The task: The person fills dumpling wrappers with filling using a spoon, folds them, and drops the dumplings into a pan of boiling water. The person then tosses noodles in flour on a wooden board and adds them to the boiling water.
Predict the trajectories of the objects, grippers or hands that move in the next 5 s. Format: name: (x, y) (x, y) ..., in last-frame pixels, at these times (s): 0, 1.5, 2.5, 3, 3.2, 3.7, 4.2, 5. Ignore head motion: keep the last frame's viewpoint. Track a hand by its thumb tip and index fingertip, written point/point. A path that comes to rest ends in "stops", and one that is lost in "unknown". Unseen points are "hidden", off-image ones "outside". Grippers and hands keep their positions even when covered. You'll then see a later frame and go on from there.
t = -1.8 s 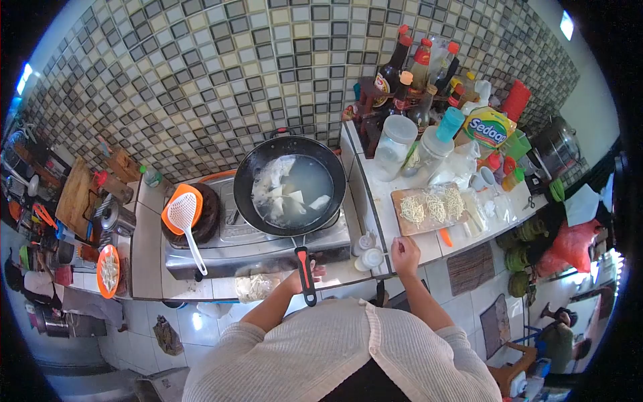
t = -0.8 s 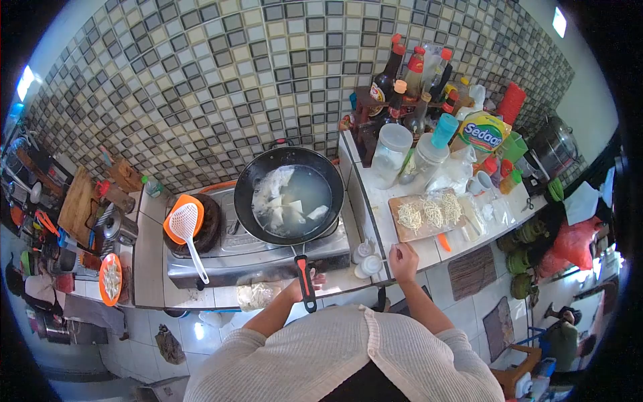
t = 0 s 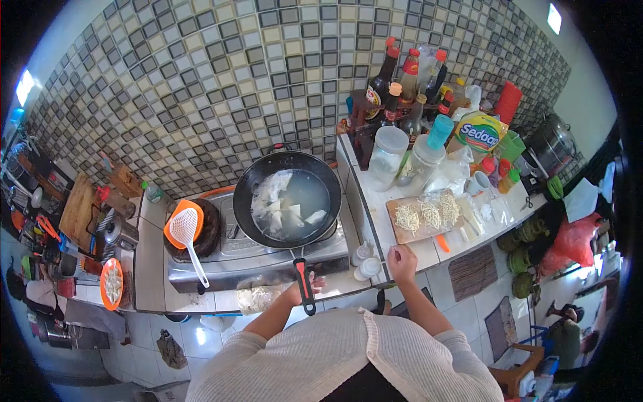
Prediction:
left hand: (312, 272)/(322, 281) (281, 262)/(284, 268) (429, 285)/(425, 283) (424, 254)/(416, 256) (425, 257)/(419, 260) (421, 254)/(417, 259) (421, 253)/(416, 257) (415, 255)/(411, 256)
right hand: (392, 249)/(394, 252) (413, 280)/(416, 271) (451, 260)/(452, 260) (493, 238)/(493, 238) (497, 222)/(497, 218) (491, 217)/(493, 208) (488, 218)/(489, 212) (497, 223)/(498, 217)

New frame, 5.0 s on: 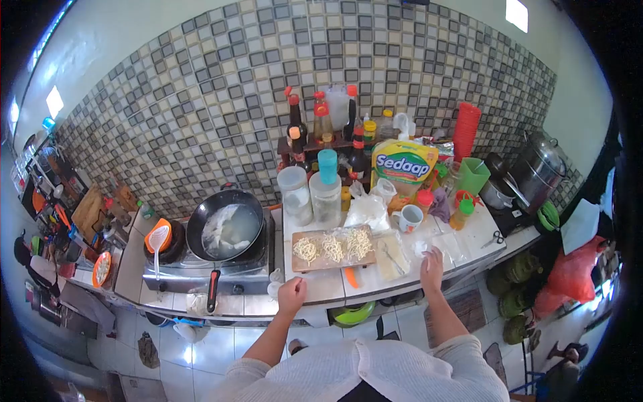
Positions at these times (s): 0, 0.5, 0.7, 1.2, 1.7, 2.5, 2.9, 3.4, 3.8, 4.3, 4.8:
white slotted plastic ladle: (158, 244) (158, 244) (158, 244) (158, 244) (153, 240) (224, 231) (223, 219) (211, 204) (189, 212) (159, 242) (160, 242)
left hand: (305, 282)/(303, 284) (220, 272)/(220, 259) (188, 266)/(188, 251) (153, 263)/(145, 258) (162, 261)/(165, 261) (197, 251)/(197, 255) (188, 253)/(190, 249) (176, 258)/(177, 247) (173, 258)/(175, 254) (166, 263)/(168, 262) (159, 265)/(166, 264)
right hand: (425, 261)/(425, 253) (406, 282)/(403, 277) (371, 269)/(368, 266) (321, 281)/(318, 276) (312, 274)/(308, 268) (312, 279)/(308, 272) (318, 283)/(313, 276) (308, 275)/(303, 270) (308, 276)/(305, 271) (308, 279)/(305, 274) (333, 282)/(331, 276)

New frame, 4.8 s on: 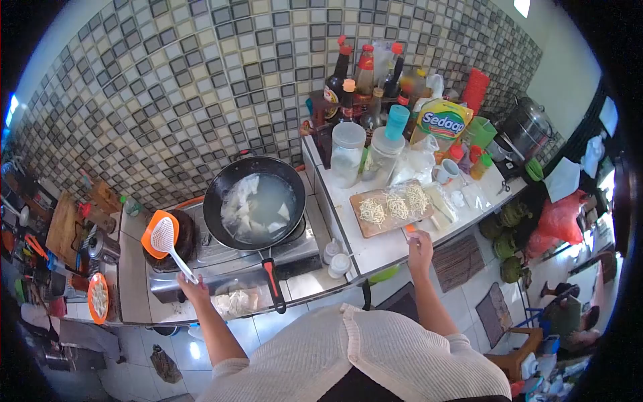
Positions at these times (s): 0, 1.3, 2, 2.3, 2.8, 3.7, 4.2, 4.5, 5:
portion of raw noodles: (417, 199) (412, 193) (424, 185) (410, 195) hidden hidden hidden hidden (415, 192)
left hand: (177, 273)/(183, 269) (286, 299)/(281, 294) (329, 283)/(326, 278) (329, 279)/(325, 274) (351, 256)/(349, 252) (379, 234)/(371, 223) (386, 233)/(373, 222) stops
right hand: (413, 240)/(410, 234) (410, 196)/(410, 188) (428, 170)/(422, 170) (411, 190)/(409, 182) (410, 189)/(407, 179) (407, 191)/(404, 183) unknown

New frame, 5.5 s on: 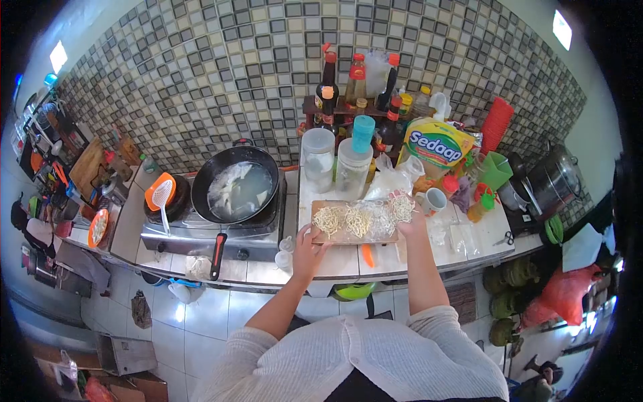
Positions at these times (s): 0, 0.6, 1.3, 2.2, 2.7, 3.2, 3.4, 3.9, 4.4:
portion of raw noodles: (400, 208) (405, 207) (401, 210) (261, 163) (257, 164) (258, 179) stops
left hand: (330, 245)/(319, 232) (326, 244)/(318, 232) (273, 261)/(272, 254) (160, 251)/(161, 247) (156, 244)/(158, 242) (162, 240)/(164, 238) (169, 234)/(171, 232) (189, 212)/(191, 210) (189, 216)/(192, 214)
right hand: (408, 194)/(401, 190) (411, 194)/(403, 188) (404, 198)/(395, 190) (243, 164)/(248, 160) (247, 163)/(248, 154) (246, 156)/(248, 149) (319, 162)/(319, 159) (384, 218)/(400, 211) (373, 197)/(392, 199)

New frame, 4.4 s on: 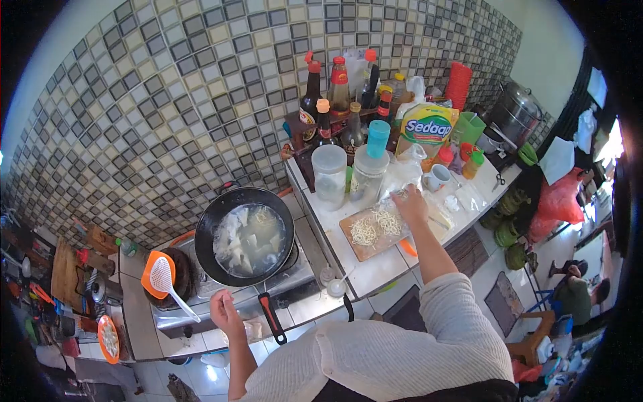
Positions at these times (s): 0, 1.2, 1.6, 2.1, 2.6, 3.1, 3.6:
left hand: (225, 295)/(227, 292) (213, 305)/(215, 302) (212, 298)/(213, 295) (209, 323)/(211, 322) (211, 300)/(214, 297) (218, 293)/(222, 290) (213, 300)/(217, 297)
right hand: (395, 194)/(410, 189) (412, 184)/(414, 188) (336, 210)/(348, 212) (264, 206)/(265, 203) (394, 199)/(393, 196) (374, 220)/(375, 209) (383, 213)/(383, 208)

